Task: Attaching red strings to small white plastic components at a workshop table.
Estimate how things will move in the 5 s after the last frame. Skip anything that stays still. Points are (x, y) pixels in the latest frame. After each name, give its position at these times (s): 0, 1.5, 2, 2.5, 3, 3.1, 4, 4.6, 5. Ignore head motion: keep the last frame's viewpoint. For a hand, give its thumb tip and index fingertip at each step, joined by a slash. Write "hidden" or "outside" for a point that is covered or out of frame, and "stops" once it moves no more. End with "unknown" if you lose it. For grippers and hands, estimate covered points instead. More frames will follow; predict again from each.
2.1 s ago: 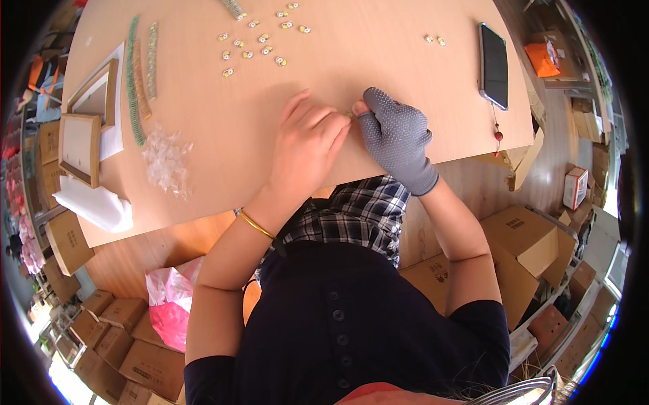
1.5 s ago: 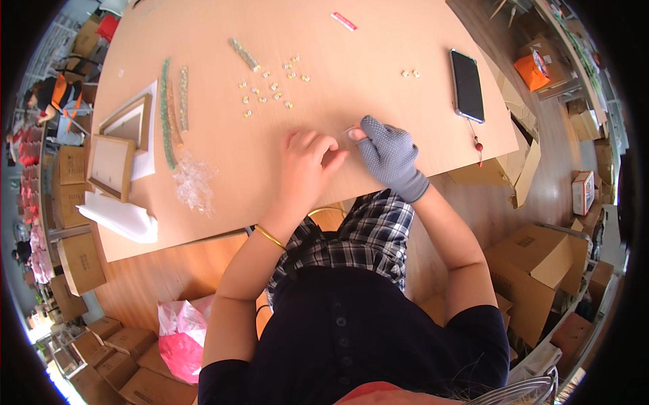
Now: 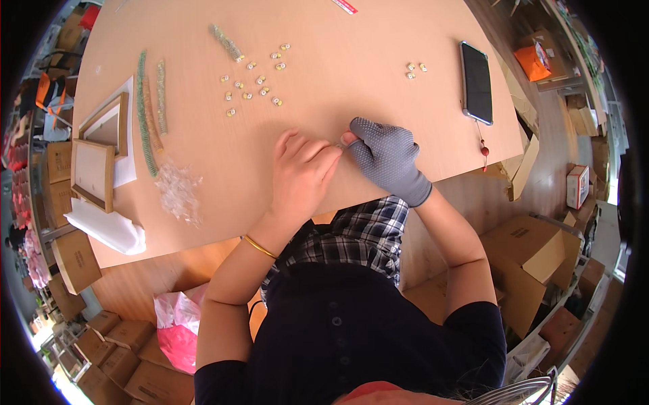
small metal blade: (344, 144) (346, 147) (345, 144) (349, 145) (346, 146) (346, 148) (348, 149) (405, 72) (337, 135)
small white and yellow component: (340, 147) (342, 149) (341, 147) (343, 149) (344, 149) (344, 150) hidden hidden (422, 78)
small white and yellow component: (277, 101) (277, 101) (277, 101) (277, 101) (277, 101) (277, 101) (277, 101) (278, 99) (318, 147)
left hand: (334, 156)/(334, 154) (336, 158)/(334, 158) (337, 158)/(335, 158) (338, 158)/(334, 159) (339, 160)/(336, 160) (338, 160)/(335, 160) (337, 155)/(333, 157) (274, 107)/(278, 91) (314, 150)/(308, 139)
right hand: (346, 136)/(356, 136) (349, 139)/(359, 141) (351, 137)/(359, 140) (350, 138)/(360, 142) (350, 138)/(357, 140) (348, 141)/(356, 143) (355, 142)/(356, 145) (408, 72)/(413, 72) (341, 133)/(351, 132)

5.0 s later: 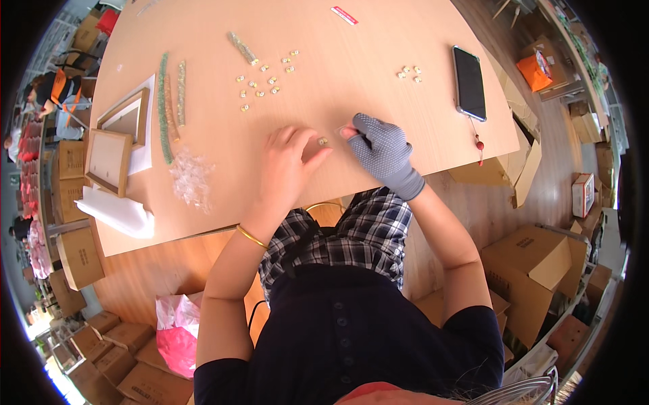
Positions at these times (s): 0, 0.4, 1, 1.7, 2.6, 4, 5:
small metal blade: (341, 132) (332, 140) stops
small white and yellow component: (322, 141) (326, 143) (327, 143) (329, 144) (332, 144) (332, 147) (407, 63)
small white and yellow component: (275, 90) (275, 90) (275, 90) (275, 90) (275, 90) (275, 90) (320, 145)
left hand: (319, 146)/(314, 135) (321, 149)/(320, 144) (324, 155)/(322, 152) (326, 154)/(322, 151) (327, 154)/(322, 153) (325, 151)/(323, 146) (315, 153)/(312, 145)
right hand: (344, 130)/(353, 129) (334, 133)/(344, 135) (337, 138)/(347, 142) (337, 134)/(347, 140) (338, 134)/(348, 139) (343, 137)/(346, 137) (340, 136)/(345, 131)

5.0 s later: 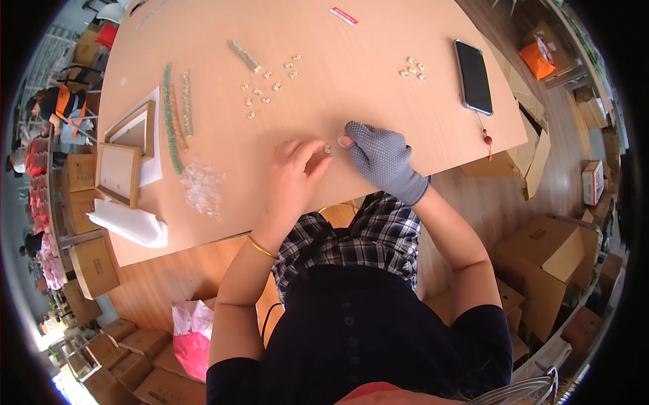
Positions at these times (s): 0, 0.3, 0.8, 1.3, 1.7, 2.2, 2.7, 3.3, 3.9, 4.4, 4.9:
small metal blade: (342, 142) (335, 145) (336, 149) (335, 147) (334, 149) (334, 148) (332, 148) (333, 141) (400, 86) (365, 121) (350, 151)
small white and yellow component: (328, 149) (328, 147) (328, 148) (327, 147) (327, 149) (327, 148) (327, 148) hidden hidden (401, 81) (401, 81)
small white and yellow component: (266, 100) (266, 100) (266, 100) (266, 100) (266, 100) (266, 100) (266, 100) (266, 100) (295, 121) (331, 146) (337, 157)
left hand: (324, 157)/(320, 148) (327, 158)/(325, 154) (329, 160)/(328, 157) (327, 160)/(327, 156) (328, 161)/(328, 157) (328, 161)/(327, 157) (328, 161)/(326, 158) (321, 154)/(314, 150) (293, 126)/(288, 123) (326, 154)/(330, 140) (333, 162)/(330, 157)
right hand: (348, 138)/(352, 132) (338, 141)/(346, 139) (341, 146)/(347, 144) (340, 140)/(348, 144) (339, 146)/(347, 145) (338, 142)/(346, 144) (336, 141)/(346, 142) (342, 139)/(341, 137) (402, 85)/(405, 86) (369, 121)/(372, 125) (352, 146)/(360, 148)

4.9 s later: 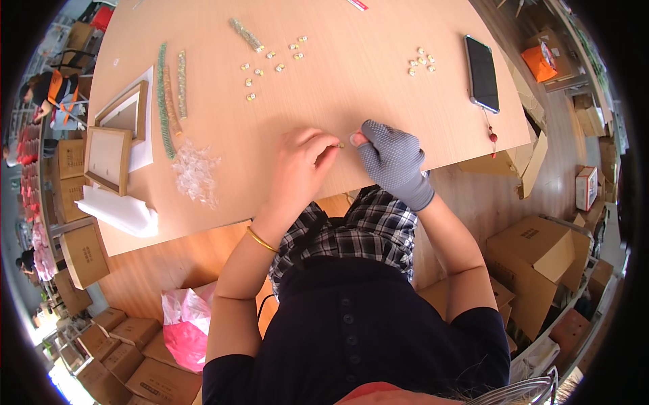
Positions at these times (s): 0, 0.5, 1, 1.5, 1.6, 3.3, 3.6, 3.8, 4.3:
small metal blade: (354, 139) (348, 143) (347, 146) (348, 139) (347, 142) (388, 57) (302, 40) (325, 49) (354, 105)
small white and yellow component: (341, 145) (342, 144) (342, 145) (340, 143) (341, 145) hidden (416, 80) stops
small white and yellow component: (302, 38) (302, 38) (302, 38) (302, 38) (302, 38) (302, 38) (299, 43) (309, 56) (342, 106)
right hand: (356, 134)/(365, 136) (352, 136)/(361, 137) (351, 140)/(360, 142) (350, 135)/(360, 137) (350, 136)/(360, 138) (392, 57)/(393, 59) (307, 37)/(313, 36) (326, 45)/(330, 43) (362, 103)/(360, 104)

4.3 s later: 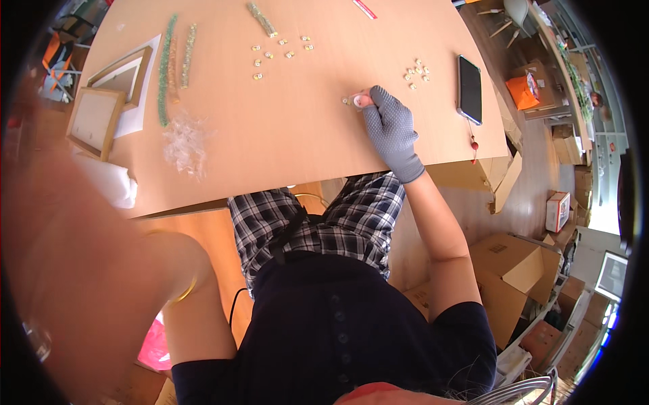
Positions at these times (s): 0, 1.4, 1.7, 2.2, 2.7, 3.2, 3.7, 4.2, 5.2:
small metal blade: (357, 100) (358, 122) (357, 124) (359, 126) (358, 127) (360, 125) (359, 123) (355, 127) (378, 106)
small white and yellow component: (346, 100) (353, 122) stops
right hand: (364, 99)/(362, 101) (363, 118)/(370, 122) (362, 120)/(370, 125) (363, 122)/(371, 126) (362, 123)/(370, 126) (366, 122)/(371, 124) (361, 120)/(370, 125) (360, 123)/(368, 127) (382, 105)/(379, 109)

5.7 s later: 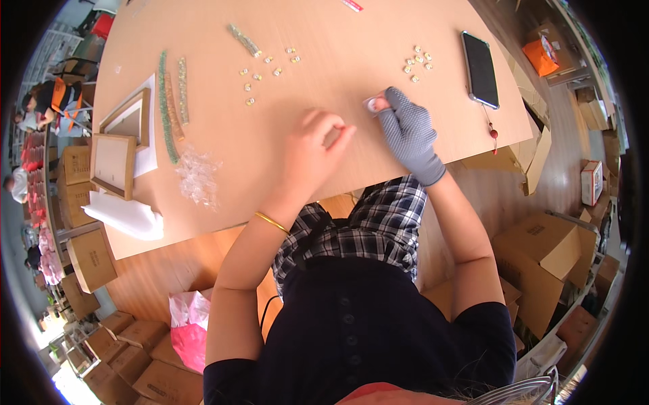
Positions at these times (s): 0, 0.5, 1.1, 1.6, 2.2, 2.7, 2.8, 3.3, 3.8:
small metal blade: (370, 104) (404, 85) (349, 129) (350, 136) (351, 134) (364, 115) (352, 127) (399, 73) (375, 103)
small white and yellow component: (377, 102) (400, 73) stops
small white and yellow component: (295, 59) (317, 90) (344, 133) (345, 138) (346, 135) (346, 134) (348, 134) (376, 98) (403, 66)
small white and yellow component: (290, 51) (290, 51) (290, 51) (290, 51) (290, 51) (290, 51) (290, 51) (290, 50) (341, 134)
left hand: (342, 127)/(336, 123) (305, 81)/(307, 76) (337, 142)/(337, 133) (342, 147)/(341, 143) (342, 146)/(342, 142) (343, 143)/(339, 141) (341, 142)/(338, 139) (288, 52)/(291, 46) (341, 139)/(338, 129)
right hand: (377, 102)/(377, 102) (408, 84)/(412, 85) (352, 125)/(360, 124) (354, 130)/(364, 133) (354, 129)/(365, 134) (367, 115)/(367, 118) (359, 122)/(360, 125) (402, 72)/(406, 71) (379, 101)/(385, 103)

